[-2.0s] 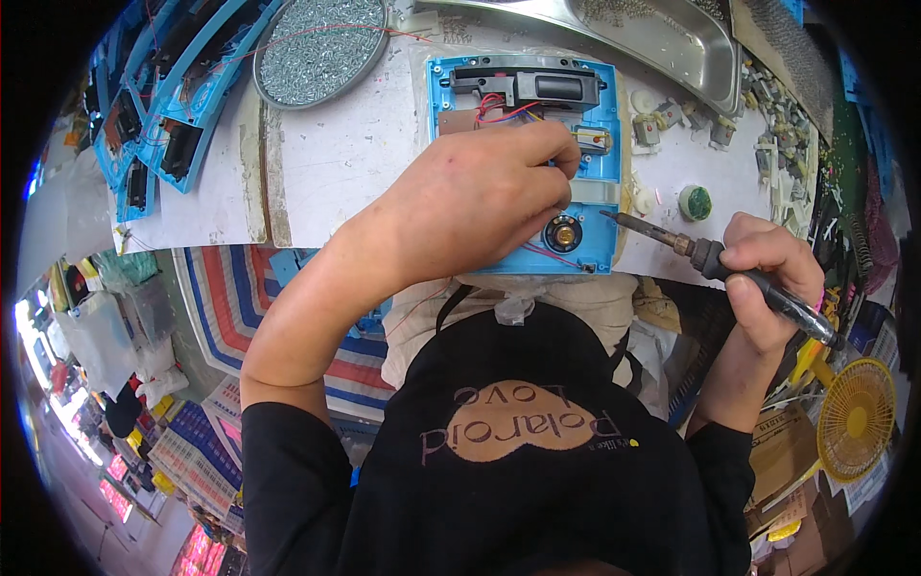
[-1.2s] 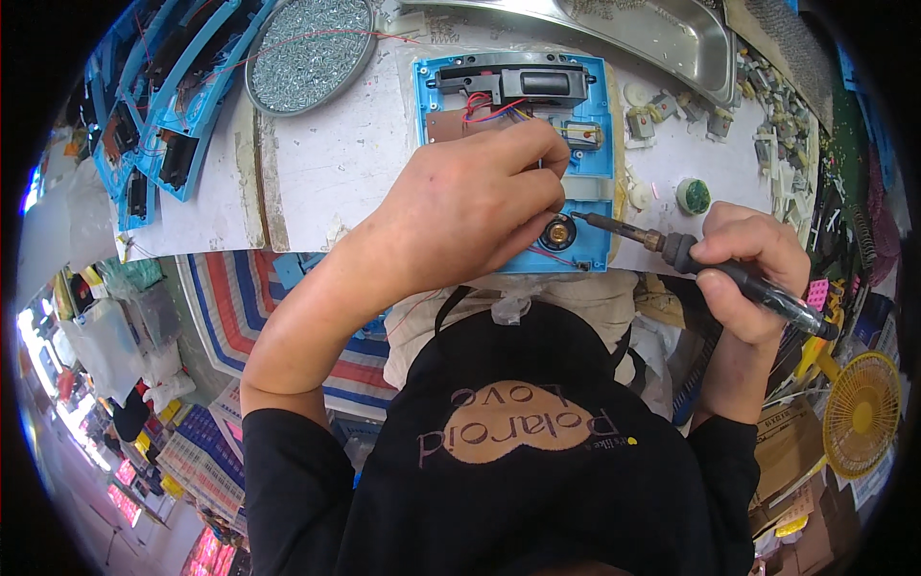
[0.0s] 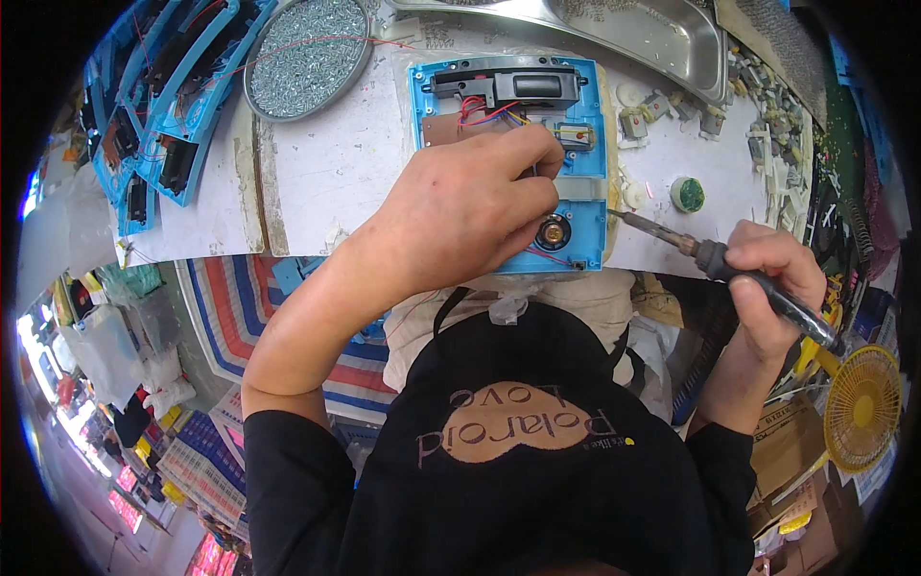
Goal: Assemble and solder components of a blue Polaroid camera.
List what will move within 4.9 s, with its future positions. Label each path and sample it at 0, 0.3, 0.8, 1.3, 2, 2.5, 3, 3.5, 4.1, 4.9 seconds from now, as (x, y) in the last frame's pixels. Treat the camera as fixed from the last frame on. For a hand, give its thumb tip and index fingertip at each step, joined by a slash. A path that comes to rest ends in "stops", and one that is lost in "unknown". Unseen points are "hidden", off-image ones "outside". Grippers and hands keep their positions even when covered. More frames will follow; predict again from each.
soldering iron: (722, 265) (830, 295) (867, 332) hidden hidden hidden hidden hidden hidden hidden
left hand: (525, 215)/(539, 203) (512, 217)/(522, 205) (503, 221)/(531, 201) (509, 215)/(543, 200) (532, 164)/(564, 131) (522, 172)/(538, 148) (535, 170)/(552, 142) (514, 152)/(500, 137) (511, 123)/(495, 56) (592, 208)/(581, 132)
right hand: (733, 290)/(738, 251) (843, 311)/(843, 295) (867, 274)/(866, 272) (649, 223)/(654, 210) (591, 143)/(607, 141) (555, 144)/(572, 136) unknown

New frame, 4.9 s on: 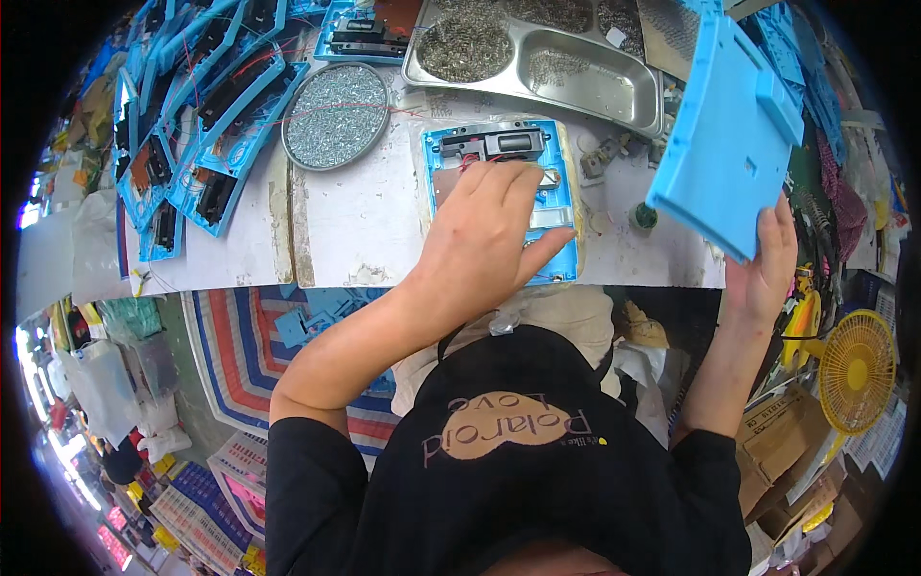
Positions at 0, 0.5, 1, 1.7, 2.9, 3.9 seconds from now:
blue plastic back cover: (727, 137) (656, 162) (528, 200) (495, 208) stops
left hand: (558, 231)/(543, 175) (551, 232)/(554, 173) (494, 227)/(445, 146) (456, 234)/(417, 181) (332, 128)/(322, 139) (425, 176)/(445, 206)
right hand: (765, 209)/(753, 168) (706, 222)/(698, 177) (571, 236)/(610, 177) (548, 242)/(554, 180) (344, 102)/(350, 94) (468, 184)/(460, 162)

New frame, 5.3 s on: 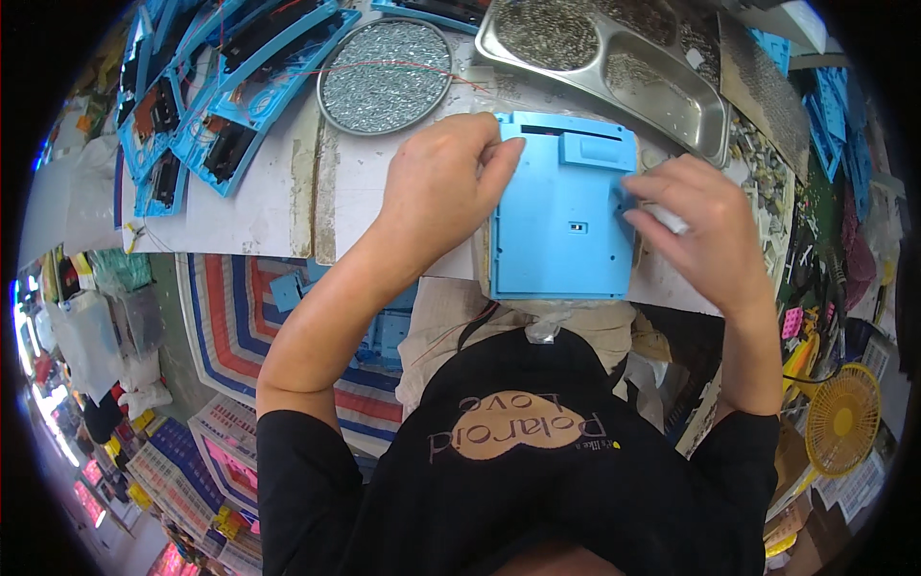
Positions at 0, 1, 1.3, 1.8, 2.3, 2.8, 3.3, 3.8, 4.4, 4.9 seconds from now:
gray electric screwdriver: hidden hidden hidden hidden (782, 82) (797, 303) (804, 292) (783, 371) (783, 380) (808, 314)
left hand: (518, 150)/(485, 161) (376, 87)/(361, 95) (373, 85)/(361, 91) (534, 268)/(535, 261) (568, 286)/(577, 278) (564, 279)/(564, 266) (390, 82)/(377, 80) (389, 76)/(370, 84) (560, 245)/(561, 243) (562, 253)/(560, 246)
right hand: (639, 208)/(639, 192) (520, 75)/(515, 60) (619, 261)/(621, 251) (675, 243)/(676, 213) unknown

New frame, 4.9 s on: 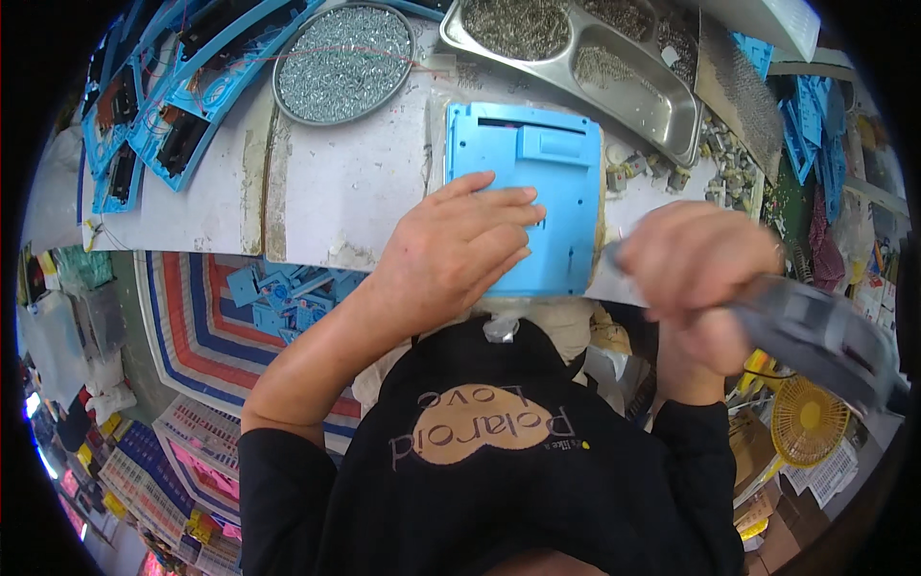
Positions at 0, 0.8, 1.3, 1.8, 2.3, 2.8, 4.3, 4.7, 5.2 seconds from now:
gray electric screwdriver: (780, 320) (753, 110) (822, 267) (771, 177) (618, 4) (605, 49) (557, 304) (596, 429) (597, 439)
left hand: (520, 248)/(519, 240) (519, 258)/(527, 245) (508, 238)/(515, 227) (482, 244)/(486, 230) (490, 239)/(477, 231) (495, 242)/(482, 234) (444, 257)/(425, 260) (456, 267)/(449, 265) (460, 302)/(493, 238)
right hand: (691, 326)/(702, 307) (666, 89)/(656, 84) (792, 393)/(773, 285) (778, 281)/(708, 171) (495, 19)/(499, 15) (447, 76)/(489, 91) (408, 318)/(438, 268) (547, 469)/(513, 353) (444, 396)/(464, 369)

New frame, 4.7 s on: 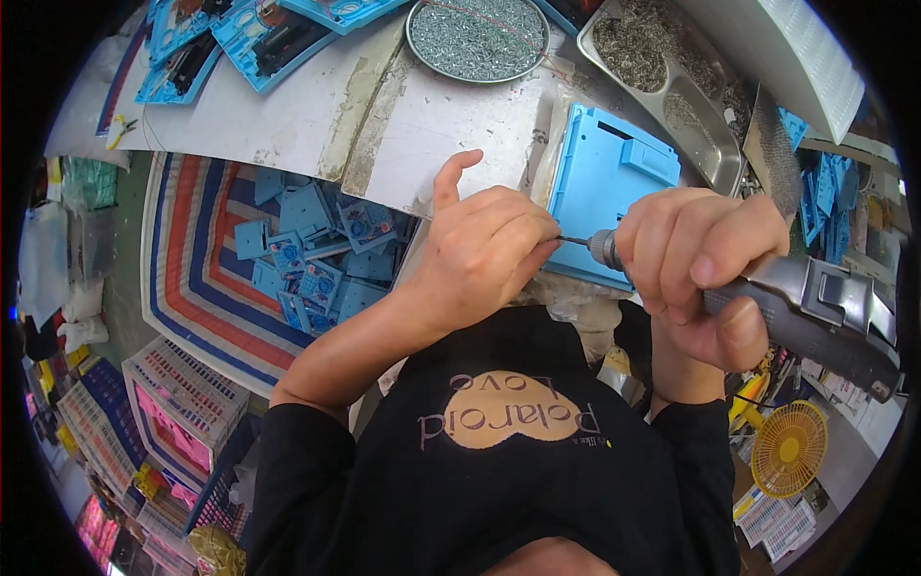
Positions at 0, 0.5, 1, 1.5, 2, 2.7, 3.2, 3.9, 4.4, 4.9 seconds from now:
blue plastic back cover: (612, 190) (612, 190) (612, 190) (612, 190) (351, 170) hidden hidden hidden hidden hidden
gray electric screwdriver: (777, 300) (713, 363) (794, 295) (764, 304) (845, 330) (835, 194) (842, 182) hidden hidden hidden
blue camera housing with circuit board: (568, 12) (568, 12) (568, 12) (568, 12) (568, 12) (568, 12) outside (639, 212) (599, 200) (617, 214)
left hand: (546, 243)/(548, 238) (532, 280)/(582, 225) (607, 245)/(639, 222) (601, 243)/(632, 221) (302, 167)/(279, 143) outside unknown
right hand: (749, 336)/(716, 266) (581, 336)/(598, 314) (794, 274)/(792, 245) (756, 282)/(749, 269) (861, 327)/(861, 294) (826, 177)/(834, 145) (826, 195)/(842, 160) (672, 186)/(649, 154) (645, 213)/(659, 185) (619, 329)/(623, 273)

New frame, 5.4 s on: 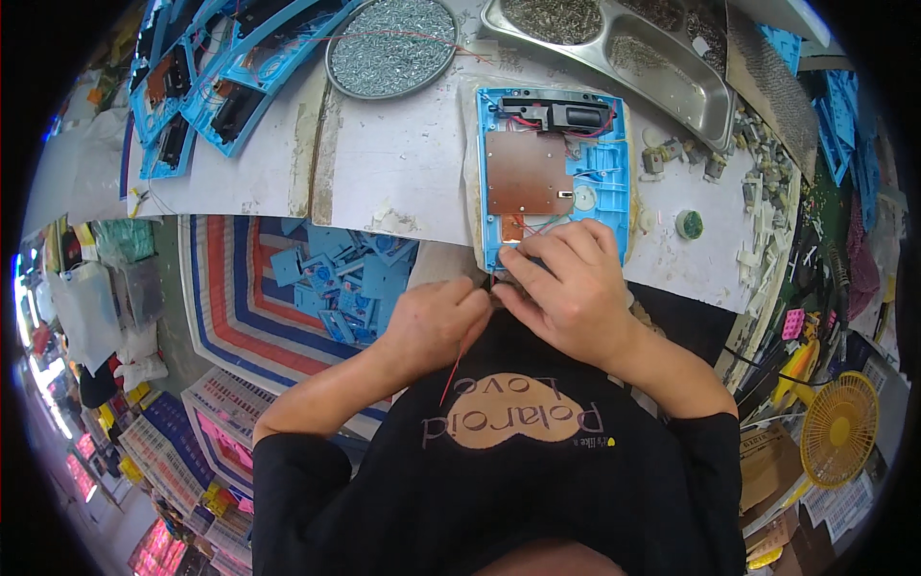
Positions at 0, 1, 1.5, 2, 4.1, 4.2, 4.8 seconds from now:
white plastic button with spring: hidden hidden hidden hidden (655, 295) (662, 294) (689, 282)
left hand: (482, 312)/(474, 310) (482, 268)/(489, 257) (489, 292)/(498, 284) (489, 289)/(497, 278) (616, 265)/(618, 252) (618, 253)/(620, 233) (614, 230)/(616, 219)

